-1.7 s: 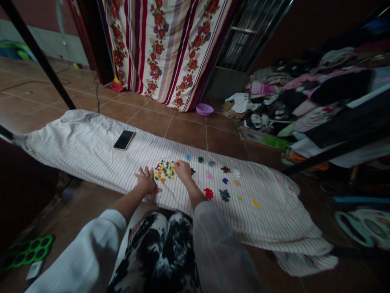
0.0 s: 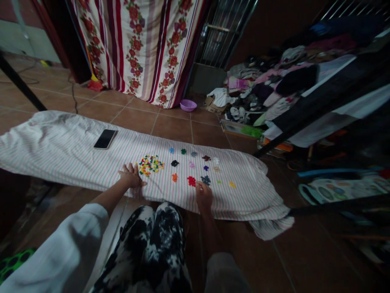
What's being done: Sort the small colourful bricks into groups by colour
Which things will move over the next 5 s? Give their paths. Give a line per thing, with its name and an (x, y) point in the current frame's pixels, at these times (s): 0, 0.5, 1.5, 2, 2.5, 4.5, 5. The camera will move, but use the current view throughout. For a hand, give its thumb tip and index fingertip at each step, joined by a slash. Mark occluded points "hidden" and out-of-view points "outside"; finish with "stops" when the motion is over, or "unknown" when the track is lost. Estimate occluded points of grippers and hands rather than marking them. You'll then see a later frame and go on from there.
right hand: (198, 185)/(196, 184) (192, 181)/(193, 177) (195, 184)/(193, 177) (195, 183)/(194, 176) (187, 178)/(186, 173) (220, 181)/(218, 179) (221, 186)/(221, 184)

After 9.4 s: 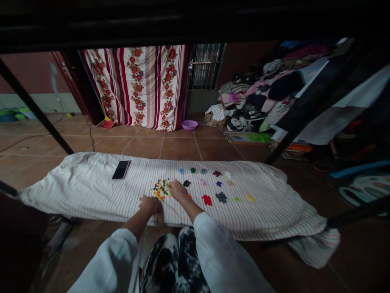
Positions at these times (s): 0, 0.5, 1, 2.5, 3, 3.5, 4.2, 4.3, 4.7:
small lime green brick: hidden hidden (167, 182) (239, 198) (237, 198) hidden hidden hidden hidden
right hand: (170, 187)/(168, 189) (170, 185)/(169, 186) (171, 186)/(169, 186) (242, 200)/(237, 198) (241, 202)/(236, 198) (225, 193)/(222, 189) (171, 184)/(169, 184) stops

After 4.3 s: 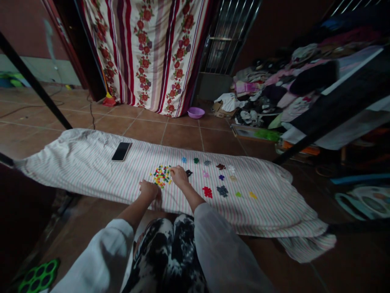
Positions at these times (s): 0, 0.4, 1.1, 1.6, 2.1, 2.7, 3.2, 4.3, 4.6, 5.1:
small lime green brick: hidden (170, 169) (169, 169) (192, 174) (240, 193) (240, 196) hidden hidden hidden hidden
small lime green brick: hidden hidden hidden hidden hidden hidden hidden hidden (167, 168) (183, 171)
right hand: (172, 172)/(170, 171) (172, 171)/(171, 170) (171, 170)/(171, 170) (193, 177)/(191, 174) (243, 196)/(237, 192) (243, 200)/(239, 196) (232, 191)/(229, 188) (170, 170)/(167, 170) (170, 170)/(167, 170) (184, 174)/(181, 171)

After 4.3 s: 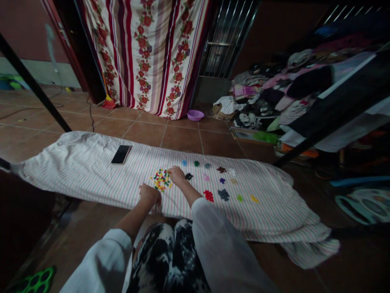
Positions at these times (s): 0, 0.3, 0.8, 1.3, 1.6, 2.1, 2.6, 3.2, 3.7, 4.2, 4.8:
small lime green brick: hidden (167, 171) (183, 174) (226, 186) (239, 199) (240, 201) hidden hidden hidden hidden hidden
small lime green brick: hidden hidden hidden hidden hidden hidden hidden hidden hidden (165, 178) (200, 185)
right hand: (171, 173)/(167, 173) (170, 173)/(167, 173) (184, 177)/(181, 175) (228, 191)/(225, 187) (240, 200)/(238, 198) (239, 204)/(239, 199) (238, 200)/(237, 196) (177, 185)/(174, 184) (165, 183)/(164, 183) (165, 181)/(164, 181) (201, 188)/(198, 184)

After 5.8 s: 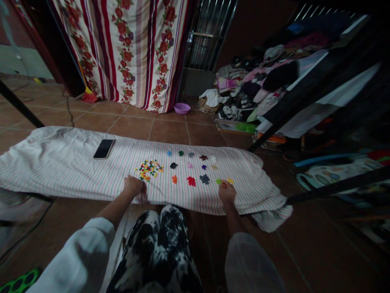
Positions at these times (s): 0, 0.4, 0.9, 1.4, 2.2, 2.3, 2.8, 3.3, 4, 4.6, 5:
small lime green brick: hidden hidden hidden hidden hidden (148, 178) (153, 179) (188, 178) (221, 182) hidden hidden
right hand: (223, 185)/(220, 182) (222, 184)/(219, 180) (222, 185)/(220, 179) (185, 179)/(181, 176) (149, 182)/(148, 180) (150, 182)/(148, 180) (153, 182)/(150, 179) (189, 181)/(187, 178) (224, 185)/(222, 183) (224, 185)/(222, 182) (206, 177)/(204, 174)

